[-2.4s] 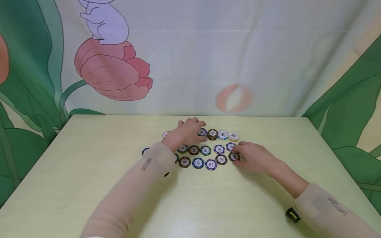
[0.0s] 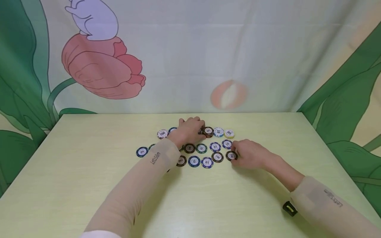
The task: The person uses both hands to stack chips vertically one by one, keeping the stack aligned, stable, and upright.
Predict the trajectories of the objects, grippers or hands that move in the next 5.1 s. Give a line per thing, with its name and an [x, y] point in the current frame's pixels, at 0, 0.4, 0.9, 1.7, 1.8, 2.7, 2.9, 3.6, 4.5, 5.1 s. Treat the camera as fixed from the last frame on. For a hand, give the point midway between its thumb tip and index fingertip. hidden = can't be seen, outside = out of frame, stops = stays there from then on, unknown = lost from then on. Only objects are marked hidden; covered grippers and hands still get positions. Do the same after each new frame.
brown poker chip: [232, 155] [229, 150] [219, 140] [212, 132] [212, 133] [210, 131] stops
right hand: [224, 153] [222, 148] [213, 139] [207, 133] [206, 133] [206, 132] [205, 131] [206, 130] [213, 150] [216, 154]

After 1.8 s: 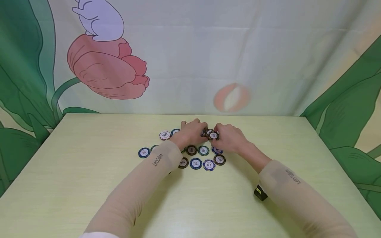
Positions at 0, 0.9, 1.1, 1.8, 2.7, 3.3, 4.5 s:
brown poker chip: [220, 159] [220, 159] [220, 159] [220, 159] [221, 160] [224, 160] [223, 150]
right hand: [208, 135] [208, 134] [207, 134] [208, 133] [215, 153] [218, 156] [217, 149]

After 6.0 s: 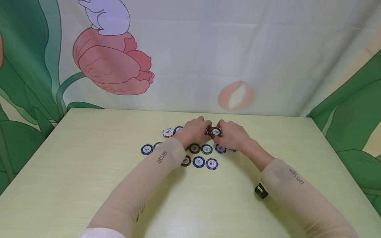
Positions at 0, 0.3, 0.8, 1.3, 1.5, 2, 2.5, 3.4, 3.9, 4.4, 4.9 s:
left hand: [204, 132] [204, 132] [204, 132] [205, 132] [204, 131] [204, 132] [204, 132] [195, 131] stops
right hand: [210, 133] [210, 131] [210, 131] [209, 130] [209, 131] [209, 131] [215, 131] [225, 142] stops

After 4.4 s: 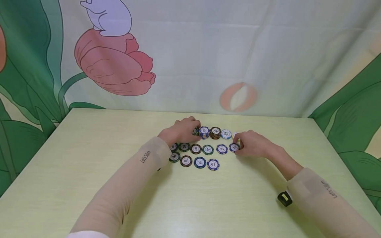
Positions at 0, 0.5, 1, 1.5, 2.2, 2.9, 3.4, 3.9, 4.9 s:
purple poker chip: [235, 147] [232, 146] [223, 141] [215, 136] [209, 135] [206, 132] stops
right hand: [226, 145] [224, 144] [215, 139] [208, 135] [203, 134] [201, 133] stops

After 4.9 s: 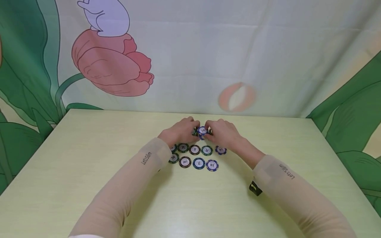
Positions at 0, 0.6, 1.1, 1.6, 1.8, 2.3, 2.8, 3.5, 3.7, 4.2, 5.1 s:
purple poker chip: [221, 150] [221, 150] [220, 149] [221, 150] [221, 150] [221, 150] [218, 146] [208, 135] [207, 134] [205, 132] [204, 130]
right hand: [200, 132] [208, 139] [213, 147] [215, 148] [215, 148] [216, 149] [212, 145] [204, 136] [203, 135] [202, 134] [201, 132]

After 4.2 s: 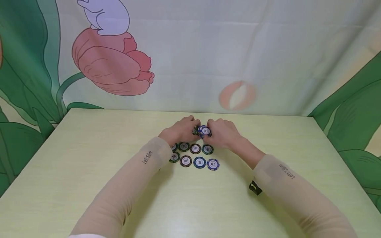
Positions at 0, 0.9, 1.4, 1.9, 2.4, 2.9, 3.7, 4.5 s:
purple poker chip: [213, 164] [213, 164] [213, 164] [213, 164] [213, 164] [213, 164] [214, 156] [210, 135]
right hand: [202, 133] [202, 130] [201, 130] [208, 140] [206, 155] [208, 162] [208, 153] [205, 135]

